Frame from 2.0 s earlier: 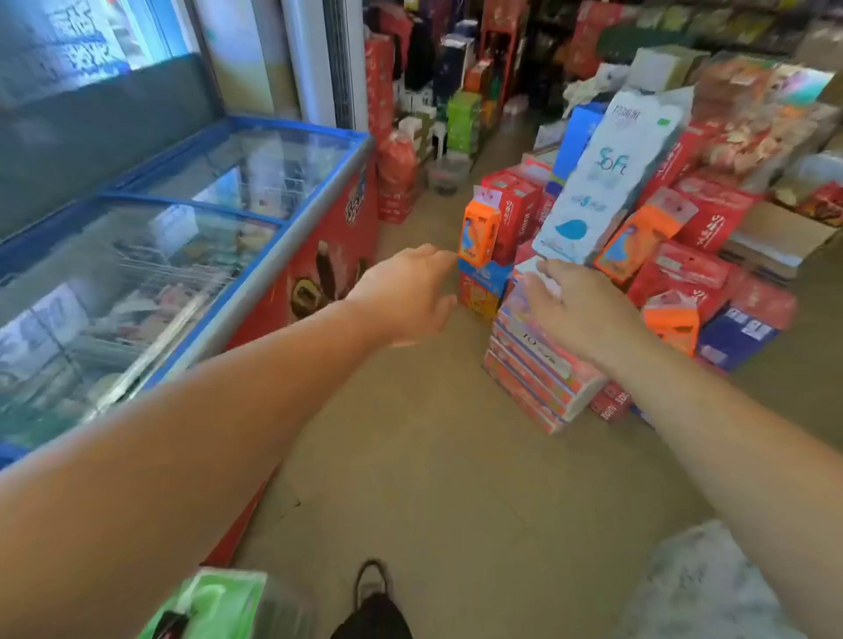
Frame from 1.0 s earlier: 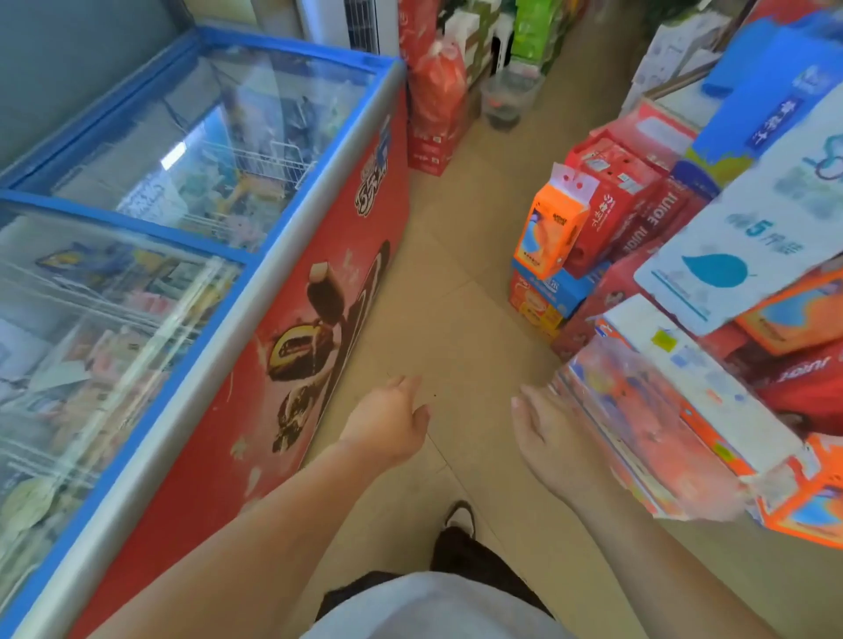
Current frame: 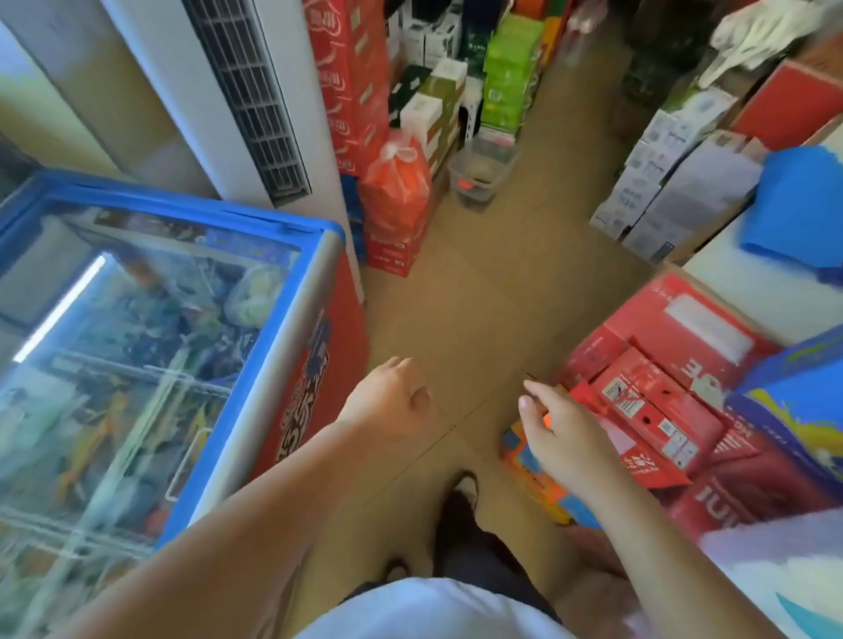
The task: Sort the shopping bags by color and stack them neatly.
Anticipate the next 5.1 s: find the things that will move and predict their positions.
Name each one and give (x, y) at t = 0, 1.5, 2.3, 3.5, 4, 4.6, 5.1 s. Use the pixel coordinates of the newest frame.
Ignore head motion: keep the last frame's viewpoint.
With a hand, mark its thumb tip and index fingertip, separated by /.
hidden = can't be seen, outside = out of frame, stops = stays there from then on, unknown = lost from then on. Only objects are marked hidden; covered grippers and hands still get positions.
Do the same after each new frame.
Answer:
light blue shopping bag: (797, 208) (797, 208) (797, 208) outside (830, 220) outside outside
left hand: (421, 390)/(412, 376) (657, 79)/(657, 78) (792, 72)/(800, 81) outside outside outside outside
right hand: (525, 398)/(524, 380) (683, 84)/(695, 95) (790, 104)/(792, 115) outside outside outside outside

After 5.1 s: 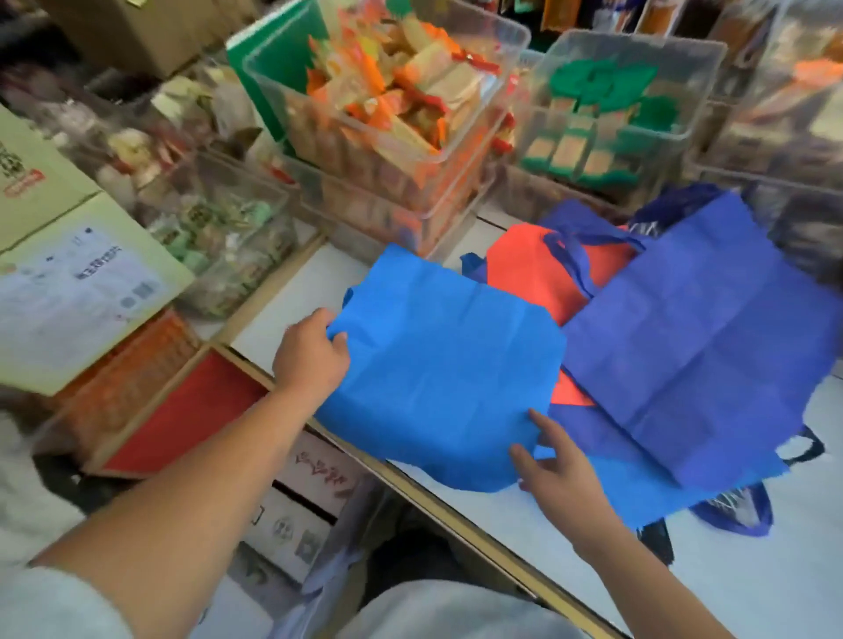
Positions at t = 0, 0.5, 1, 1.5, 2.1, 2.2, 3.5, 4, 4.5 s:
light blue shopping bag: (441, 369) (322, 365) (313, 342) (296, 344) stops
dark purple shopping bag: (705, 336) (705, 336) (705, 336) (705, 336) (714, 363) (707, 373) outside stops
red shopping bag with black handles: (540, 274) (540, 274) (540, 274) (540, 274) (540, 274) (540, 274) (540, 274) (540, 274) (588, 317)
left hand: (341, 333)/(332, 324) (366, 406)/(347, 390) (362, 364)/(347, 356) (457, 382)/(447, 364) (614, 384)/(603, 392) (633, 398)/(640, 406) (705, 498)/(693, 479) (551, 410)/(542, 390) (529, 351)/(523, 354)
right hand: (512, 449)/(525, 415) (397, 361)/(394, 381) (408, 376)/(413, 373) (541, 407)/(536, 419) (763, 499)/(769, 485) (770, 492)/(806, 485) (794, 518)/(784, 505) (745, 465)/(743, 461) (634, 427)/(638, 422)

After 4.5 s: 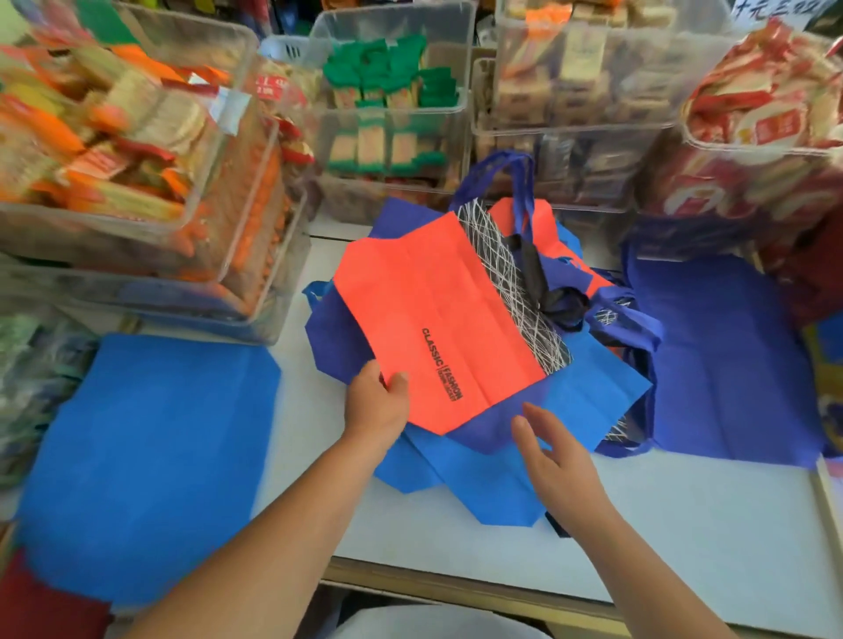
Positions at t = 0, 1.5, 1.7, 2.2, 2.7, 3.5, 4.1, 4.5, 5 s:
red shopping bag with black handles: (445, 316) (463, 497) (558, 497) (625, 515) (634, 522) stops
dark purple shopping bag: (494, 424) (494, 424) (494, 424) (494, 424) (444, 320) (698, 338) stops
light blue shopping bag: (540, 435) (540, 435) (540, 435) (540, 435) (540, 435) (540, 435) (500, 359) (354, 451) (181, 488)
left hand: (400, 377)/(395, 383) (396, 503)/(395, 496) (463, 503)/(466, 481) (382, 397)/(354, 375) (327, 326)/(324, 332) (618, 430)/(616, 421) (445, 426)/(441, 442) (237, 470)/(239, 487) (240, 473)/(221, 444)
right hand: (517, 421)/(522, 406) (533, 491)/(538, 462) (663, 520)/(677, 491) (494, 486)/(508, 451) (511, 403)/(533, 382) (696, 433)/(713, 410) (540, 463)/(547, 435) (431, 428)/(455, 396) (276, 481)/(287, 473)

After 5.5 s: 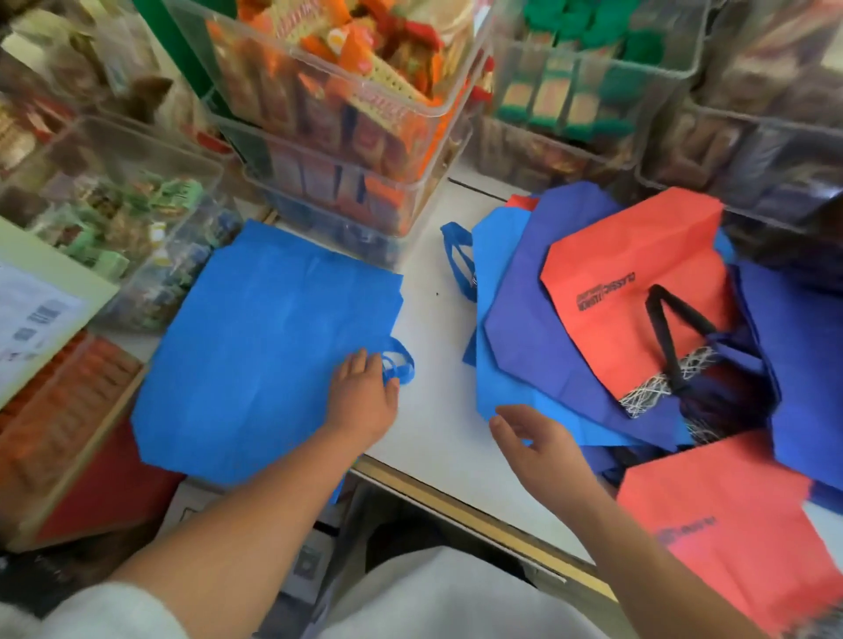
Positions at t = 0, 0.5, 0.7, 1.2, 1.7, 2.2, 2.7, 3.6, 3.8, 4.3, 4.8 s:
red shopping bag with black handles: (639, 292) (639, 292) (653, 292) (692, 291) (594, 360) (713, 484) (784, 583) (721, 563) stops
dark purple shopping bag: (547, 316) (547, 316) (547, 316) (547, 316) (547, 316) (547, 316) (547, 316) (609, 309) (579, 285) (542, 335) outside
left hand: (394, 376)/(374, 361) (591, 341)/(576, 339) (618, 343)/(593, 350) (658, 350)/(650, 354) (573, 435)/(573, 447) (557, 465)/(564, 467) (669, 542)/(657, 517) (530, 323)/(514, 327) (501, 298)/(506, 297) (471, 393)/(468, 386) (721, 407)/(726, 402)
right hand: (494, 421)/(495, 416) (685, 457)/(668, 455) (722, 473)/(698, 466) (763, 447)/(740, 434) (655, 421)/(684, 388) outside (779, 620)/(832, 582) (650, 480)/(651, 473) (673, 431)/(696, 423) (641, 430)/(656, 390) outside

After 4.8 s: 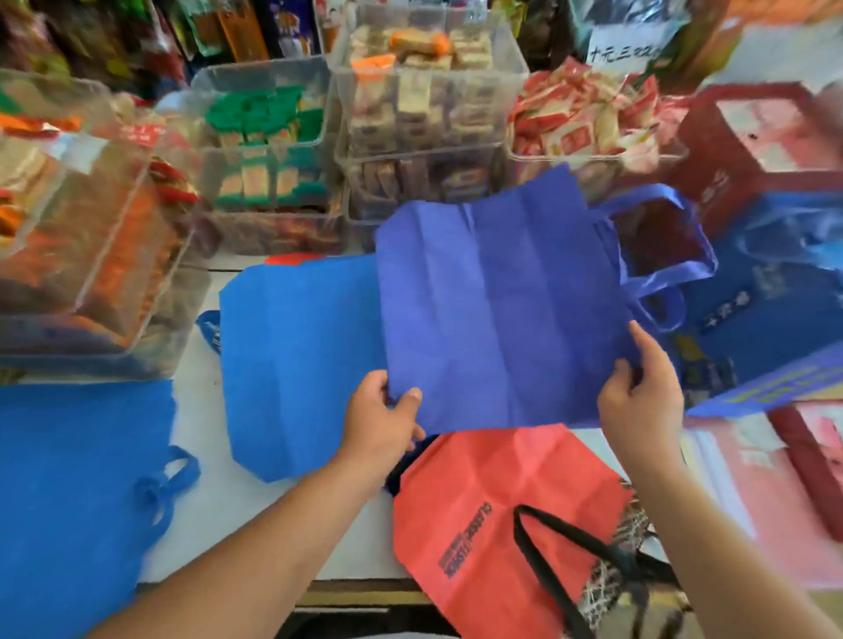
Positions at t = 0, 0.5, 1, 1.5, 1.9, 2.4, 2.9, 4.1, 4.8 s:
dark purple shopping bag: (507, 310) (557, 345) (552, 333) stops
light blue shopping bag: (306, 362) (306, 362) (326, 354) (197, 418) (120, 469) (102, 477) (17, 525) (52, 509) (52, 509)
red shopping bag with black handles: (449, 338) (449, 338) (449, 338) (449, 338) (449, 338) (449, 338) (449, 338) (326, 302) (459, 438)
left hand: (410, 393)/(407, 389) (372, 435)/(367, 417) (273, 428)/(261, 426) (126, 495)/(128, 483) outside (176, 554)/(154, 523) (117, 566)/(114, 551) (252, 372)/(261, 387) (390, 570)/(389, 603)
right hand: (621, 364)/(635, 329) (488, 408)/(511, 390) (490, 384)/(510, 366) (318, 439)/(338, 420) (152, 503)/(171, 479) (176, 480)/(187, 462) (86, 491)/(101, 468) (402, 444)/(413, 423) (499, 512)/(516, 466)

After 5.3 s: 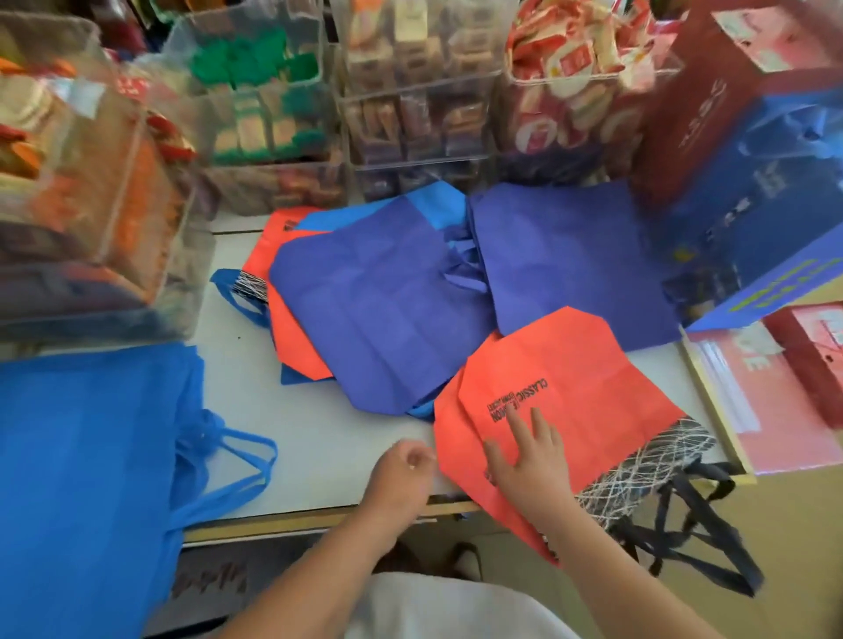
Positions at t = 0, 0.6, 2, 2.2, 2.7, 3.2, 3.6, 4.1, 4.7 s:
red shopping bag with black handles: (573, 415) (541, 421) (541, 421) (541, 421) (541, 421) (541, 421) (541, 421) (541, 421) hidden
dark purple shopping bag: (382, 303) (358, 282) (566, 265) (557, 272) stops
red shopping bag with black handles: (296, 336) (296, 336) (296, 336) (296, 336) (355, 295) (348, 364) (514, 443) (571, 420) (481, 435)
left hand: (431, 454)/(434, 455) (336, 359)/(337, 372) (512, 331)/(510, 326) (394, 357)/(390, 348) (299, 339)/(296, 347) (333, 443)/(341, 446) (437, 481)/(434, 483) (547, 485)/(520, 506) (420, 489)/(405, 481)
right hand: (490, 441)/(504, 411) (461, 467)/(465, 438) (595, 320)/(631, 303) (494, 360)/(502, 343) (491, 337)/(508, 332) (400, 386)/(401, 366) (597, 462)/(596, 429) (640, 502)/(642, 516) (544, 470)/(547, 450)

